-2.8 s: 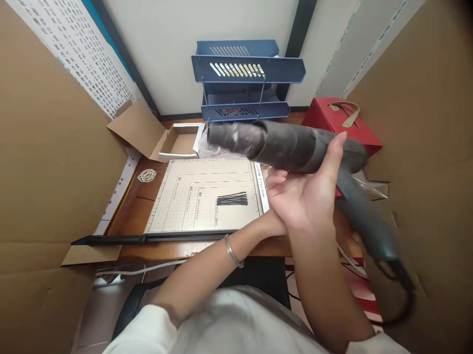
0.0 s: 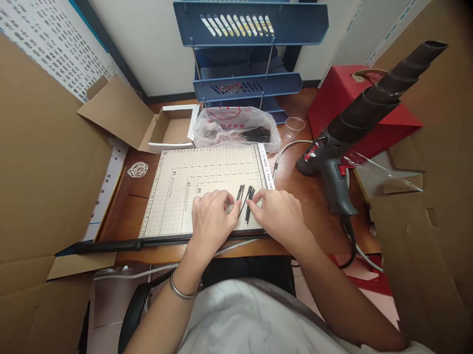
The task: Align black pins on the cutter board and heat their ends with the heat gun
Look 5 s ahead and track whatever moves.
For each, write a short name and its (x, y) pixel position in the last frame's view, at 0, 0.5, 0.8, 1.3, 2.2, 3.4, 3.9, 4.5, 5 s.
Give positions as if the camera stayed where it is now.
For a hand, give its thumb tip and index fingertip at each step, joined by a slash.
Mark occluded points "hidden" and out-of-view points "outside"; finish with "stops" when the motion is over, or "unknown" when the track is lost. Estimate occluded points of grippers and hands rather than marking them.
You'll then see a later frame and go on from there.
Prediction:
bundle of black pins: (246, 202) (245, 201) (247, 201) (246, 201) (237, 197) (245, 197) (254, 199) (270, 192) (260, 194)
left hand: (238, 201)/(231, 206) (240, 209)/(233, 209) (237, 205)/(233, 209) (244, 204)/(237, 208) (233, 203)/(230, 202) (245, 206)/(245, 208) (250, 209)/(256, 217) (234, 205)/(238, 205) (251, 199)/(252, 204)
right hand: (251, 200)/(253, 203) (254, 201)/(257, 206) (254, 201)/(257, 206) (257, 200)/(256, 206) (259, 206)/(252, 203) (250, 205)/(247, 206) (249, 196)/(259, 216) (264, 189)/(262, 199) (253, 192)/(261, 211)

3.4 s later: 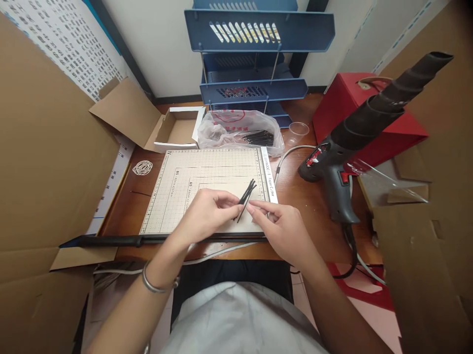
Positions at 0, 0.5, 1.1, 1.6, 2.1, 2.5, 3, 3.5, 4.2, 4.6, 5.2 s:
bundle of black pins: (245, 200) (254, 202) (271, 196) (260, 197) (254, 196) (252, 204) (249, 208) (245, 207) (234, 205) (171, 133) (181, 143)
left hand: (245, 208)/(245, 210) (249, 211)/(255, 220) (234, 207)/(238, 207) (251, 202)/(252, 207) (257, 209)/(264, 222) (257, 217)/(267, 233) (254, 217)/(266, 238) (252, 217)/(260, 233) (239, 216)/(244, 235) (169, 144)/(171, 156) unknown
right hand: (250, 208)/(247, 208) (249, 199)/(258, 219) (264, 193)/(262, 203) (253, 195)/(260, 215) (247, 193)/(245, 206) (246, 201)/(235, 210) (244, 202)/(232, 208) (244, 202)/(227, 201) (227, 203)/(218, 200) (240, 211)/(235, 203) (264, 213)/(256, 209)

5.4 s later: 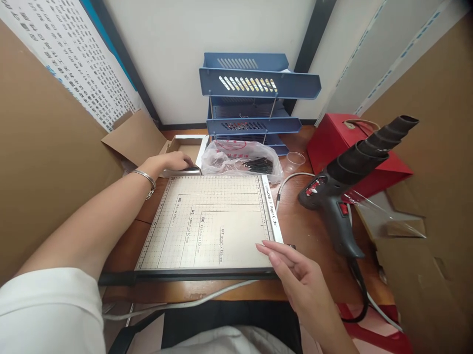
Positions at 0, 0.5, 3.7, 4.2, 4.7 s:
bundle of black pins: (186, 170) (174, 172) stops
left hand: (189, 169)/(192, 169) (227, 153)/(224, 156) (253, 231)/(254, 230) (263, 257)/(255, 225) (267, 254)/(259, 225)
right hand: (270, 251)/(261, 243) (281, 250)/(269, 247) unknown

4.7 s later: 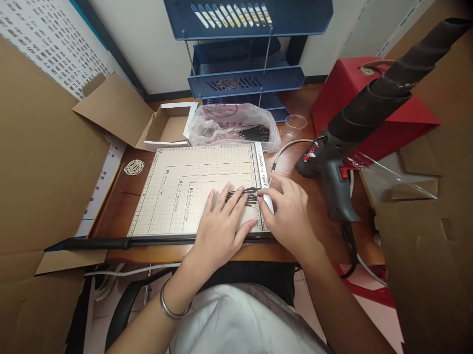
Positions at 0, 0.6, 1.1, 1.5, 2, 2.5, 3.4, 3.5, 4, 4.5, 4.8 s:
left hand: (255, 220)/(248, 194) (264, 219)/(260, 195) (252, 226)/(249, 201) (270, 233)/(262, 204) (253, 213)/(250, 189) (263, 214)/(258, 191) (246, 191)/(246, 194) (248, 189)/(246, 194) (248, 186)/(246, 192) (247, 182)/(246, 187) (248, 183)/(248, 188)
right hand: (262, 199)/(258, 197) (272, 197)/(266, 189) (260, 204)/(257, 205) (266, 209)/(262, 208) (265, 210)/(262, 207) (269, 197)/(267, 199) (259, 189)/(263, 174) (259, 190)/(264, 174) (259, 189)/(263, 173) (260, 187)/(264, 172) (259, 185)/(262, 167)

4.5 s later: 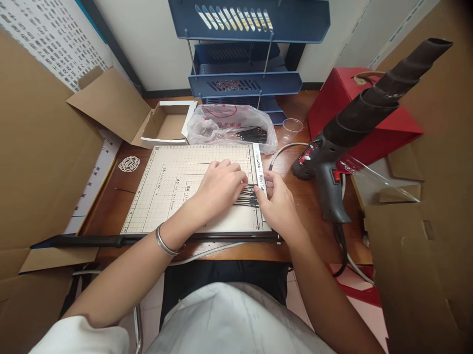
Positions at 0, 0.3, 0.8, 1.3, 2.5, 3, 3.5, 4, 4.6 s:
left hand: (244, 182)/(242, 187) (244, 183)/(245, 188) (245, 186)/(247, 190) (245, 210)/(247, 185) (243, 203)/(245, 182) (245, 204)/(246, 185) (249, 205)/(249, 182) (251, 208)/(249, 184) (254, 210)/(250, 185)
right hand: (256, 187)/(260, 173) (255, 185)/(258, 168) (257, 188)/(257, 174) (257, 211)/(254, 190) (258, 191)/(254, 179) (256, 189)/(250, 185) (257, 187)/(251, 187) (257, 195)/(252, 186) (259, 194)/(254, 184)

